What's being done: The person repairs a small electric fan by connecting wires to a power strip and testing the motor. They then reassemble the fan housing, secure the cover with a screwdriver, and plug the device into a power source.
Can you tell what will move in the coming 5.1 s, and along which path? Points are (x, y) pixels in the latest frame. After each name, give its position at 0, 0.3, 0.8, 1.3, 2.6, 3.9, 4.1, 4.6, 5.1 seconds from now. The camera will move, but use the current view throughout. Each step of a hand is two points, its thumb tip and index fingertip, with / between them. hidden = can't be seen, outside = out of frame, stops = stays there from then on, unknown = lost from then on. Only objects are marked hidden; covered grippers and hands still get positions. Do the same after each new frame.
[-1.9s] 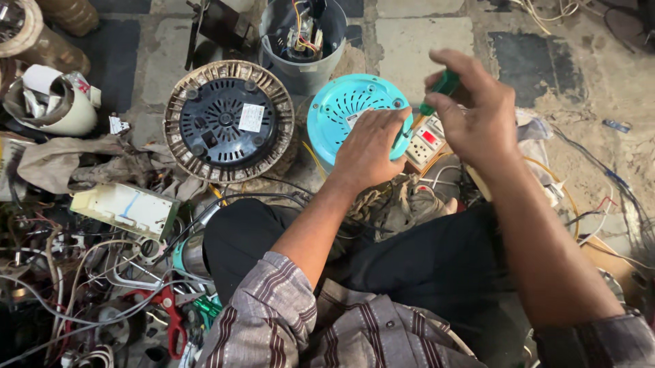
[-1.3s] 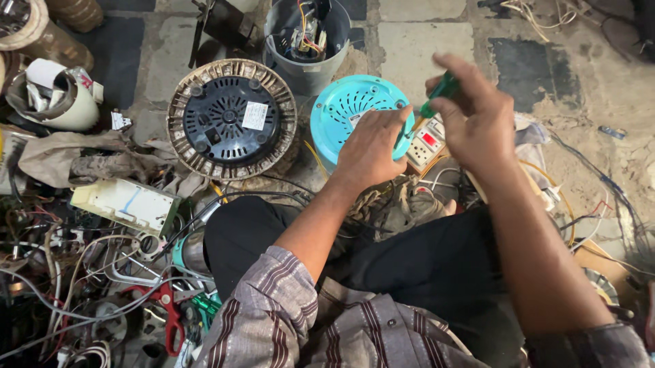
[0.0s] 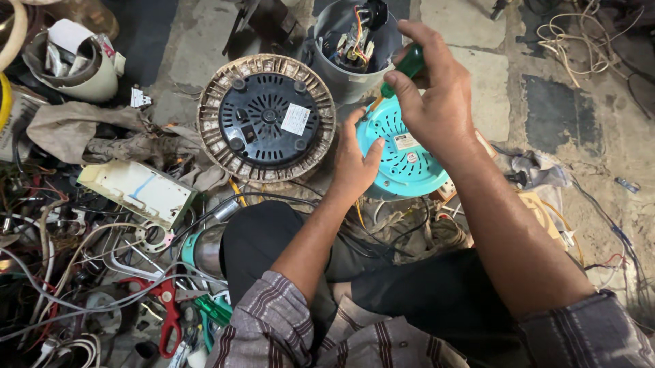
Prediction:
green-handled screwdriver: (395, 81) (396, 82) (406, 67) (396, 73) (389, 79) (386, 80) (387, 79) (384, 84) (399, 90)
right hand: (389, 75)/(405, 26) (396, 78)/(397, 31) (393, 54)/(418, 20) (395, 76)/(396, 33) (389, 78)/(384, 25) (389, 75)/(388, 6) (391, 77)/(394, 6) (376, 80)/(372, 29) (388, 71)/(401, 51)

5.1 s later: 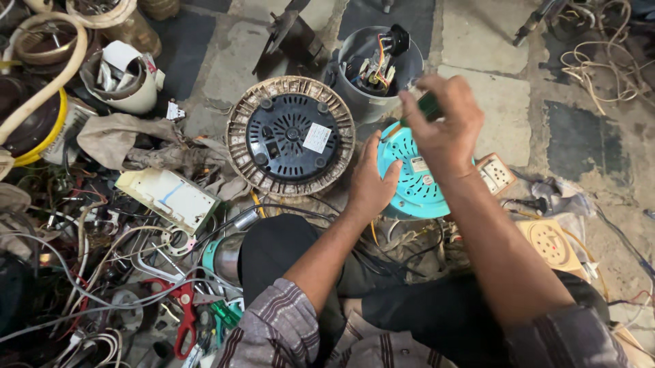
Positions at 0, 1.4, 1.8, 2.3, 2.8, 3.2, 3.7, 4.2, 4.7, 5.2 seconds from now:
green-handled screwdriver: (419, 112) (383, 311) stops
turquoise and white motor housing: (420, 172) (406, 228) (470, 186) (435, 159) (422, 153) (424, 164) (428, 169) (425, 166) (427, 170) (420, 164)
left hand: (399, 164)/(376, 130) (375, 240)/(363, 211) (401, 162)/(403, 150) (372, 138)/(383, 138) (380, 143)/(382, 135) (368, 169)/(377, 161) (437, 153)/(435, 146) (437, 137)/(423, 133) (435, 148)/(429, 143) (417, 142)/(413, 138)
right hand: (408, 96)/(421, 78) (452, 210)/(417, 206) (584, 188)/(528, 157) (498, 154)/(486, 131) (455, 139)/(466, 115) (442, 147)/(443, 144) (585, 212)/(564, 226) (479, 249)/(480, 240) outside outside

